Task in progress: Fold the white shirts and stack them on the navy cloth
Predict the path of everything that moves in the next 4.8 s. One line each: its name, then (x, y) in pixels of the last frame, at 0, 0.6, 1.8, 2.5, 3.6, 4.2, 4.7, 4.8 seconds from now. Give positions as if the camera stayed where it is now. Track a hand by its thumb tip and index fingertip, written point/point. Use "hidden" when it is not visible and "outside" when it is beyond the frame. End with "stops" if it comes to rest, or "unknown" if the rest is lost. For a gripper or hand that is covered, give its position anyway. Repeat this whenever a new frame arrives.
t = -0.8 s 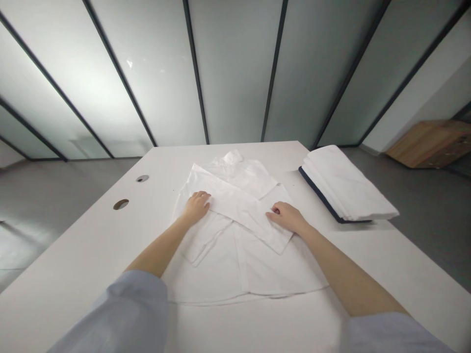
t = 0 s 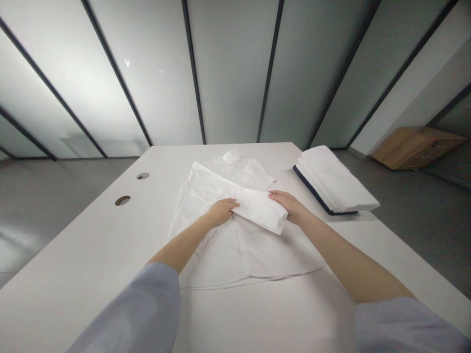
white shirt: (238, 216) (237, 215) (238, 242) (239, 249) (236, 251) (235, 249) (236, 228) (237, 216)
left hand: (231, 211)/(240, 204) (230, 194)/(223, 184) (213, 198)/(208, 189) (220, 182)/(220, 174) (222, 185)/(221, 182) (232, 201)/(226, 189) (237, 197)/(230, 186) (237, 192)/(230, 182)
right hand: (267, 197)/(264, 197) (260, 209)/(258, 199) (258, 204)/(260, 194) (257, 181)/(253, 177) (248, 187)/(246, 180) (237, 191)/(243, 182) (236, 199)/(241, 187) (236, 207)/(242, 194)

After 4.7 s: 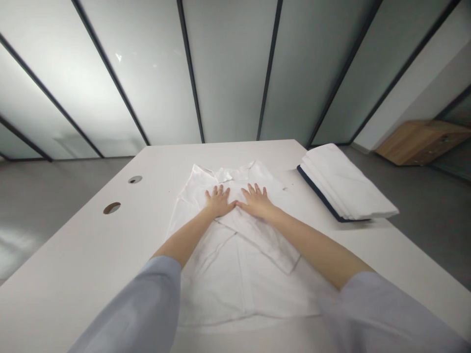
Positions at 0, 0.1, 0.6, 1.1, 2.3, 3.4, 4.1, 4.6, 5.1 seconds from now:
white shirt: (237, 235) (238, 222) (234, 195) (234, 186) (234, 188) (235, 185) (235, 184) (234, 186) (241, 205)
left hand: (238, 201)/(230, 189) (238, 196)/(229, 185) (229, 209)/(220, 199) (222, 202)/(214, 190) (219, 232)/(216, 221) (210, 221)/(216, 220) (183, 217)/(194, 209) (171, 221)/(183, 213) (133, 211)/(140, 207)
right hand: (236, 203)/(242, 189) (236, 213)/(243, 198) (238, 193)/(244, 183) (253, 208)/(256, 195) (258, 225)/(256, 221) (250, 229)/(251, 221) (285, 214)/(272, 205) (304, 217)/(288, 206) unknown

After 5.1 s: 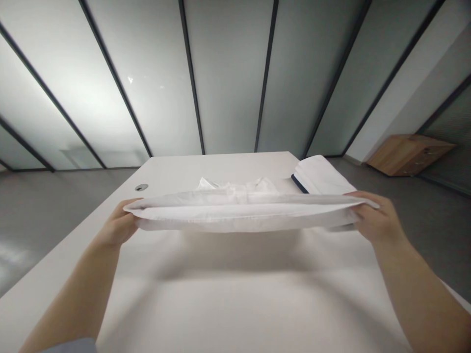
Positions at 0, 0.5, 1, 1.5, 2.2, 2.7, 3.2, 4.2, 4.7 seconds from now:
white shirt: (241, 207) (237, 218) (237, 219) (238, 218) (238, 218) (236, 205) (236, 201) (236, 202) (224, 204)
left hand: (148, 210)/(153, 208) (189, 192)/(186, 189) (221, 206)/(212, 197) (208, 205)/(200, 198) (240, 224)/(231, 212) (241, 212)/(231, 202) (222, 210)/(216, 200) (210, 213)/(209, 204) (233, 223)/(223, 225)

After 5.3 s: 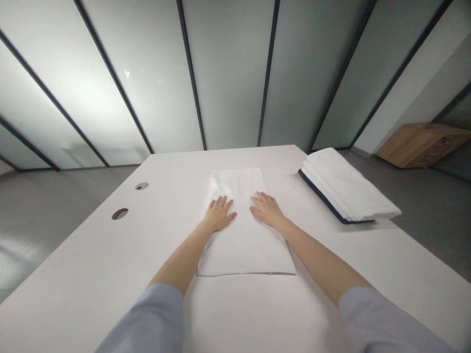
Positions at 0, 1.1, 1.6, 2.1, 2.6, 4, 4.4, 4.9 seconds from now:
white shirt: (241, 218) (242, 218) (242, 219) (243, 221) (235, 218) (235, 191) (234, 198) (233, 198)
left hand: (233, 210)/(230, 198) (219, 200)/(213, 196) (216, 196)/(209, 189) (218, 207)/(218, 194) (214, 202)/(212, 193) (206, 210)/(210, 203) (210, 218)/(216, 206) (228, 224)/(227, 201)
right hand: (254, 205)/(253, 196) (266, 198)/(267, 194) (267, 197)/(266, 185) (269, 204)/(261, 190) (266, 206)/(259, 194) (271, 204)/(261, 196) (266, 215)/(257, 203) (271, 215)/(255, 206)

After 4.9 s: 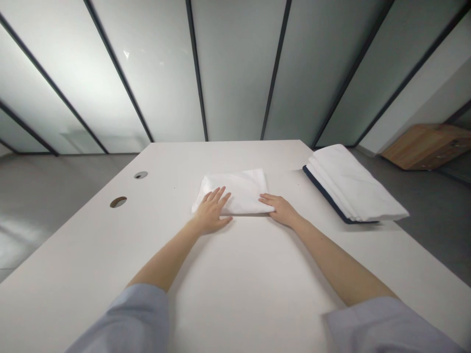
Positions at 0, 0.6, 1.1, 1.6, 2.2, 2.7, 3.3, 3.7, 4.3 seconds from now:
white shirt: (234, 192) (239, 190) (240, 192) (239, 190) (236, 199) (237, 200) (239, 200) (236, 200) (230, 201)
left hand: (228, 218)/(228, 195) (206, 211)/(212, 198) (214, 209)/(217, 196) (210, 200)/(210, 197) (203, 195)/(204, 201) (207, 196)/(201, 186) (216, 198)/(213, 185) (238, 196)/(232, 187) (216, 197)/(207, 190)
right hand: (271, 211)/(256, 201) (276, 209)/(261, 200) (272, 205)/(267, 200) (270, 200)/(266, 198) (268, 196)/(273, 202) (270, 199)/(270, 190) (270, 198)/(266, 188) (241, 197)/(242, 189) (242, 199)/(245, 190)

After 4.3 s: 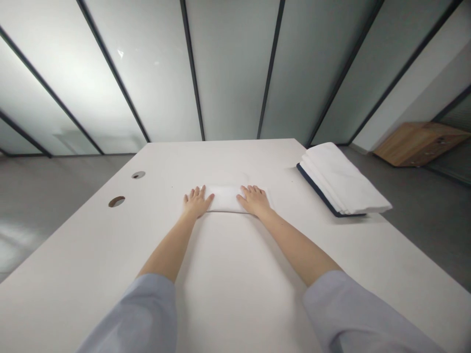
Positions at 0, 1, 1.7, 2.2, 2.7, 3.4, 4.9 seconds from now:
white shirt: (227, 199) (239, 205) (280, 198) (309, 186) (338, 174) (338, 172) (350, 175)
left hand: (213, 195)/(204, 188) (189, 189)/(192, 190) (195, 192)/(196, 194) (195, 194)/(195, 194) stops
right hand: (238, 196)/(241, 188) (242, 202)/(243, 201) (281, 188)/(287, 188) unknown

